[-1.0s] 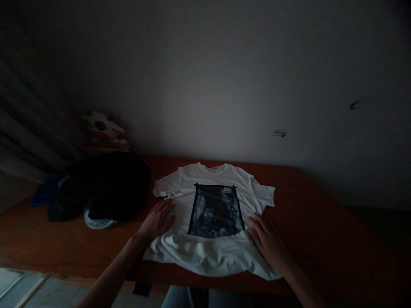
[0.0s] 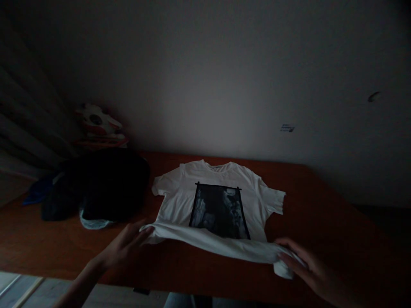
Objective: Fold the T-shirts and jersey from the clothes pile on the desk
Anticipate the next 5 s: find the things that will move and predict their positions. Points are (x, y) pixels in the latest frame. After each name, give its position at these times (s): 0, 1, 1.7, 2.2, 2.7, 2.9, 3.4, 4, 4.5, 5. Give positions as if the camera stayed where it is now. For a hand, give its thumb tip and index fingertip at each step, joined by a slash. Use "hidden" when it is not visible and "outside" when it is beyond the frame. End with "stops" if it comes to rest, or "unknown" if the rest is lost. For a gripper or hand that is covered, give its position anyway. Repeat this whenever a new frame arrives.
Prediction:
left hand: (150, 228)/(156, 222) (179, 185)/(179, 179) (188, 172)/(190, 169) (161, 190)/(164, 184) unknown
right hand: (281, 251)/(271, 245) (265, 196)/(268, 190) (245, 183)/(249, 177) (238, 195)/(242, 187) (200, 212)/(199, 211) (188, 219)/(186, 204) (164, 227)/(165, 222) (201, 194)/(203, 189) (204, 194)/(207, 195) (207, 197)/(205, 194)

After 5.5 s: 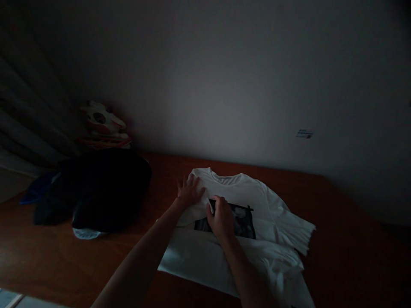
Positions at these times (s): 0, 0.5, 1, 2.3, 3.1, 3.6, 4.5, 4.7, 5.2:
white T-shirt with dark print: (230, 233) (206, 220) (206, 220) (203, 225) (202, 223) (201, 223) stops
left hand: (205, 189)/(199, 178) (183, 184)/(183, 175) (188, 194)/(186, 183) (144, 236)/(148, 235) (249, 227)/(248, 221) (223, 195)/(228, 197) (227, 211)/(234, 205) (230, 216)/(227, 202) (233, 219)/(224, 197)
right hand: (210, 205)/(210, 199) (186, 226)/(189, 224) (192, 219)/(200, 218) (242, 255)/(239, 252) (272, 205)/(279, 209) (234, 218)/(235, 203) (248, 201)/(243, 199) (239, 185)/(235, 181) (224, 181)/(227, 175)

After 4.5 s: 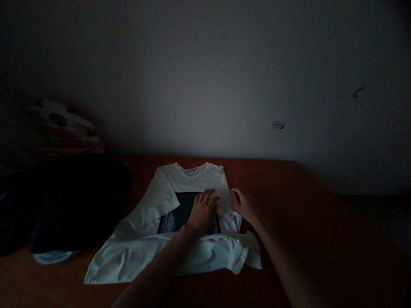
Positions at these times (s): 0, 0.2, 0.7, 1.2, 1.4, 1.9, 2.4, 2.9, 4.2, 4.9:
white T-shirt with dark print: (186, 221) (185, 222) (185, 222) (185, 222) (185, 222) (185, 222) (189, 222) (190, 226) (191, 239) (190, 231)
left hand: (214, 206)/(220, 199) (217, 210)/(213, 197) (220, 212)/(210, 193) (216, 209)/(209, 192) (214, 207)/(208, 192) (178, 226)/(179, 213) (118, 256)/(120, 247) (123, 247)/(124, 237) (95, 282)/(96, 264) (112, 236)/(126, 224)
right hand: (233, 193)/(229, 192) (224, 179)/(220, 176) (210, 177)/(212, 171) (212, 183)/(212, 176) (220, 204)/(217, 194) (234, 220)/(227, 216) (247, 252)/(241, 248) (253, 246)/(251, 256) (257, 271)/(260, 263) (250, 250)/(250, 247)

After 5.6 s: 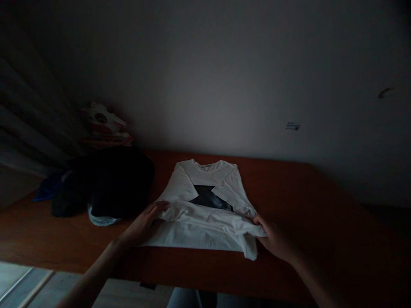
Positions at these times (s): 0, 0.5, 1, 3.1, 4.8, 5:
white T-shirt with dark print: (205, 210) (207, 220) (207, 226) (207, 224) (208, 227) (209, 228)
left hand: (159, 219)/(168, 211) (141, 207)/(145, 200) unknown
right hand: (255, 231)/(254, 229) (279, 236)/(271, 223) (288, 275)/(269, 247) (277, 234)/(279, 241) (281, 228)/(282, 233) (291, 236)/(291, 244)

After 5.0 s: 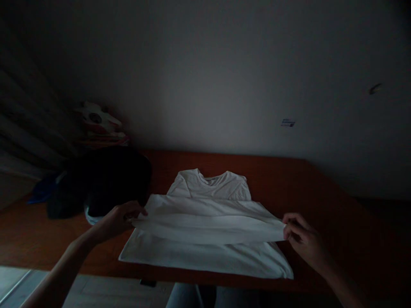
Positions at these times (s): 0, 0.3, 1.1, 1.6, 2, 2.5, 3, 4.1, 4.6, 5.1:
white T-shirt with dark print: (208, 225) (208, 225) (208, 224) (208, 222) (207, 215) (213, 210) stops
left hand: (142, 219)/(143, 216) (139, 225)/(139, 225) (131, 233)/(137, 229) (142, 197)/(140, 203) (167, 158)/(165, 155) (186, 189)/(182, 178) (203, 189)/(196, 177) (194, 186)/(195, 181) (193, 197)/(195, 197) (154, 244)/(161, 237)
right hand: (287, 231)/(287, 239) (276, 243)/(271, 238) (285, 252)/(274, 243) (284, 219)/(279, 224) (258, 171)/(257, 168) (248, 196)/(250, 188) (231, 186)/(237, 179) (240, 187)/(243, 182) (242, 192)/(244, 188) (266, 256)/(263, 233)

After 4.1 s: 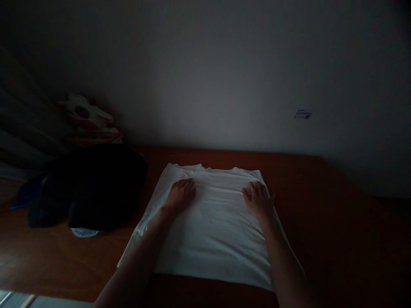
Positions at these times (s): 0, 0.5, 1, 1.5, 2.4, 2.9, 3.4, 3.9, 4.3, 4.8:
white T-shirt with dark print: (212, 220) (212, 220) (212, 220) (212, 220) (212, 220) (216, 216) (242, 209) (250, 213) (274, 213) (327, 220)
left hand: (192, 189)/(194, 183) (190, 203)/(193, 203) (144, 263)/(153, 253) (155, 246)/(160, 234) (163, 205)/(165, 200) (146, 195)/(150, 198) (149, 197)/(151, 198) (177, 201)/(177, 202) (194, 191)/(190, 194) (195, 193)/(190, 195)
right hand: (245, 189)/(249, 183) (249, 197)/(251, 192) (277, 277)/(274, 250) (263, 258)/(259, 236) (245, 212)/(244, 194) (214, 226)/(202, 201) (218, 190)/(227, 177) (221, 192)/(230, 177) (243, 190)/(252, 177) (285, 193)/(293, 182)

